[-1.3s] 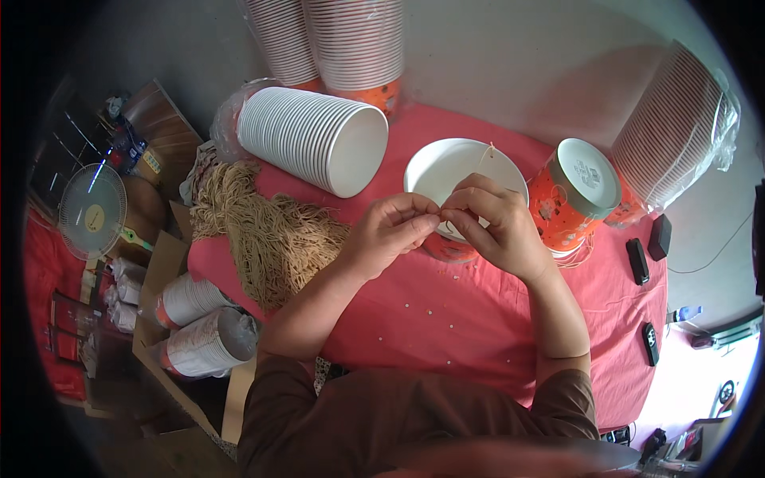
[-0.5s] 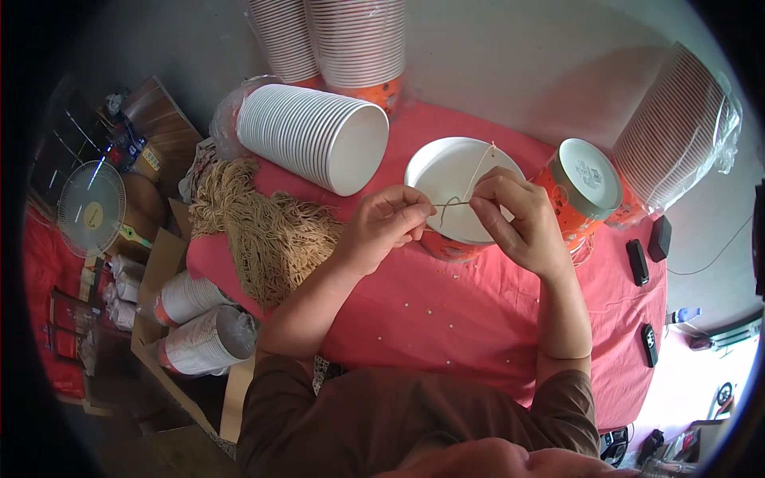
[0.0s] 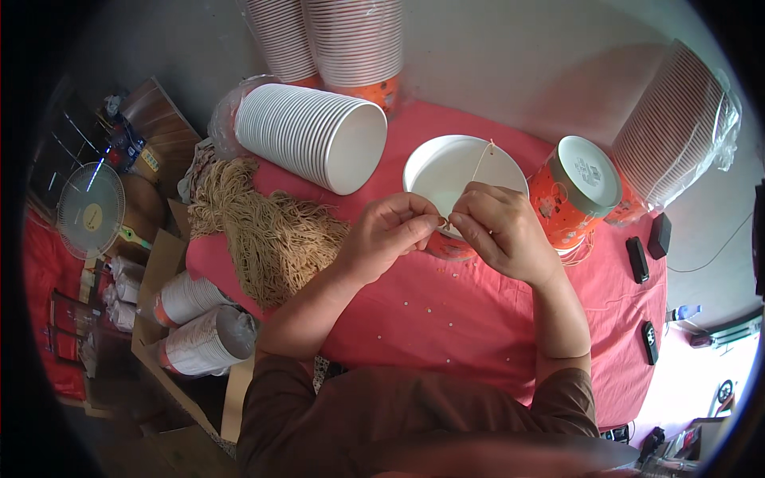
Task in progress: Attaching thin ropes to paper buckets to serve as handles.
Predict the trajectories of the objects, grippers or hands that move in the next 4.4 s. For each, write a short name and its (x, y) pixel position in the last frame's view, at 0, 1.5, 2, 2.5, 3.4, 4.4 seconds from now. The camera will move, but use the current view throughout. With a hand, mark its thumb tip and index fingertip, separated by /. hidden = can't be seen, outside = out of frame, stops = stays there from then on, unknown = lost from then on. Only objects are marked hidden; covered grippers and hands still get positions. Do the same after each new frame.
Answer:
thin tan rope: (475, 174) (476, 174) (473, 180) (468, 184) (465, 187) (469, 176)
right hand: (458, 219)/(466, 221) (442, 224)/(450, 225) (446, 222)/(453, 226) (444, 221)/(452, 231) (440, 222)/(457, 249) (440, 224)/(439, 215)

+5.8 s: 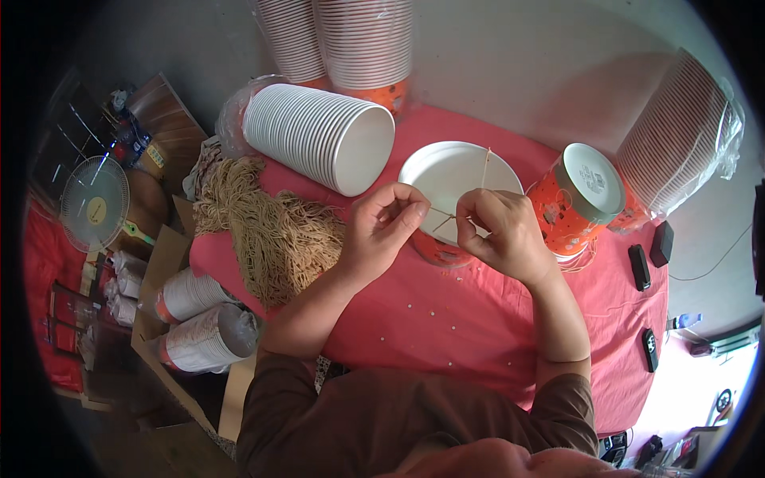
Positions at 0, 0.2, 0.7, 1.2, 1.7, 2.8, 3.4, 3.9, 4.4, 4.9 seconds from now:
orange paper bucket: (459, 198) (459, 198) (459, 198) (459, 198) (463, 207) (463, 199) (595, 163) (587, 186) (575, 195) (571, 197)
thin tan rope: (452, 217) (460, 211) (485, 189) (462, 213) (505, 189) (472, 187) hidden hidden hidden hidden
left hand: (422, 208)/(425, 207) (423, 212)/(423, 211) (447, 231)/(445, 219) (434, 228)/(431, 219) (422, 238)/(419, 234) (402, 183)/(402, 181) (407, 183)/(413, 176) (415, 203)/(419, 194) (420, 212)/(424, 204) (423, 214)/(426, 207)
right hand: (465, 221)/(469, 215) (473, 215)/(476, 206) (460, 230)/(468, 222) (476, 218)/(481, 210) (548, 169)/(555, 167) (515, 260)/(516, 203) (668, 139)/(661, 132) (643, 171)/(629, 148) (628, 184)/(617, 164) (623, 186)/(612, 164)

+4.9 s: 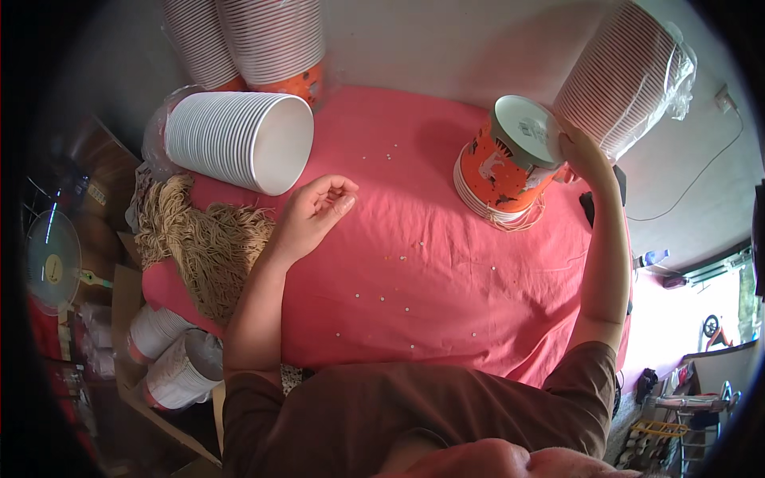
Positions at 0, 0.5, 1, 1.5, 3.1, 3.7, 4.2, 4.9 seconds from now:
orange paper bucket: (282, 145) (282, 145) (282, 145) (286, 138) (344, 143) (354, 148) (348, 166) (381, 148)
left hand: (352, 199)/(355, 191) (271, 158)/(259, 153) (249, 153)/(237, 133) (259, 152)/(245, 130) (349, 210)/(290, 119) (341, 212)/(282, 126) (331, 237)/(294, 131) (383, 225)/(313, 130)
right hand: (565, 138)/(551, 117) (507, 123)/(508, 103) (282, 195)/(275, 163) (271, 186)/(271, 185) (356, 212)/(353, 201) (401, 199)/(391, 183) (427, 203)/(431, 189) (370, 234)/(382, 218)

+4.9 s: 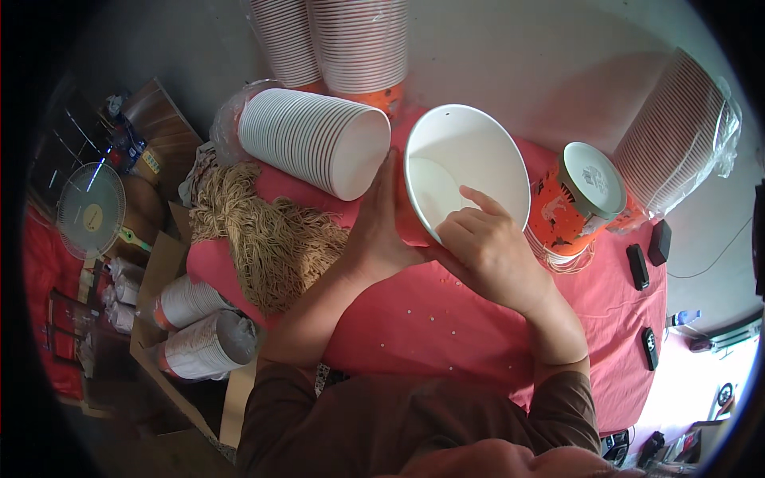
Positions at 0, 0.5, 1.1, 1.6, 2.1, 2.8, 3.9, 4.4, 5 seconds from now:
orange paper bucket: (461, 177) (448, 200) (447, 197) (446, 193) (444, 187) (458, 202) stops
right hand: (437, 254)/(451, 241) (480, 243)/(472, 225) (486, 241)/(478, 229) (475, 242)/(476, 230) (477, 240)/(475, 226) (457, 256)/(445, 244) (446, 253)/(447, 243) stops

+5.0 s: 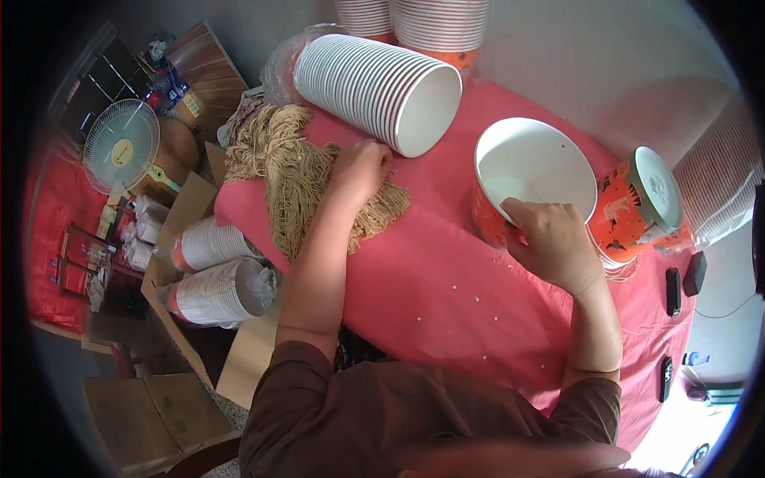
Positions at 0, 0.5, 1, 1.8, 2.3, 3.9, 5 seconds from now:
thin tan rope: hidden hidden (496, 245) (491, 218) (489, 218) (492, 222) (499, 220)
left hand: (386, 163)/(384, 162) (387, 162)/(386, 161) (487, 241)/(489, 240) (484, 221)/(479, 220) (486, 220)/(477, 220) (487, 223)/(485, 221) (493, 225)/(482, 224)
right hand: (514, 230)/(517, 219) (513, 231)/(514, 215) (505, 238)/(511, 213) (530, 201)/(533, 195) (521, 205)/(519, 199) (510, 209)/(500, 207) (514, 216)/(501, 210)

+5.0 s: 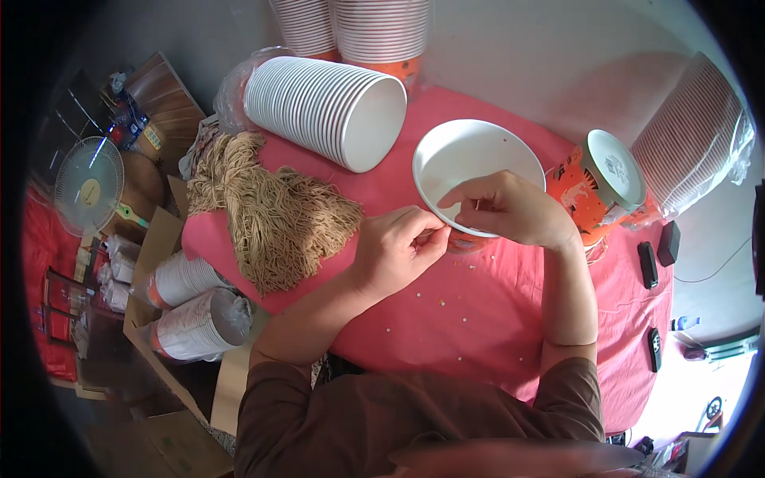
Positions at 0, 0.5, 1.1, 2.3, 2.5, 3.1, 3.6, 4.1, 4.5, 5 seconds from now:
thin tan rope: (452, 225) (451, 227) (458, 191) (470, 219) (464, 218) (448, 206) (460, 204) (459, 198) (455, 185) (444, 188)
left hand: (447, 230)/(435, 231) (449, 233)/(438, 225) (418, 205)/(413, 190) (394, 200)/(415, 193) (396, 198)/(406, 185) (389, 186)/(395, 181) (425, 161)/(439, 154) (435, 203)/(446, 204) (440, 202)/(441, 204) (433, 193)/(438, 196)
right hand: (467, 218)/(453, 214) (464, 214)/(462, 212) (515, 143)/(512, 146) (537, 200)/(536, 194) (485, 228)/(492, 209) (478, 208)/(476, 203) (485, 200)/(476, 188) (475, 195)/(466, 187) (475, 181)/(471, 169) (459, 204)/(463, 190)

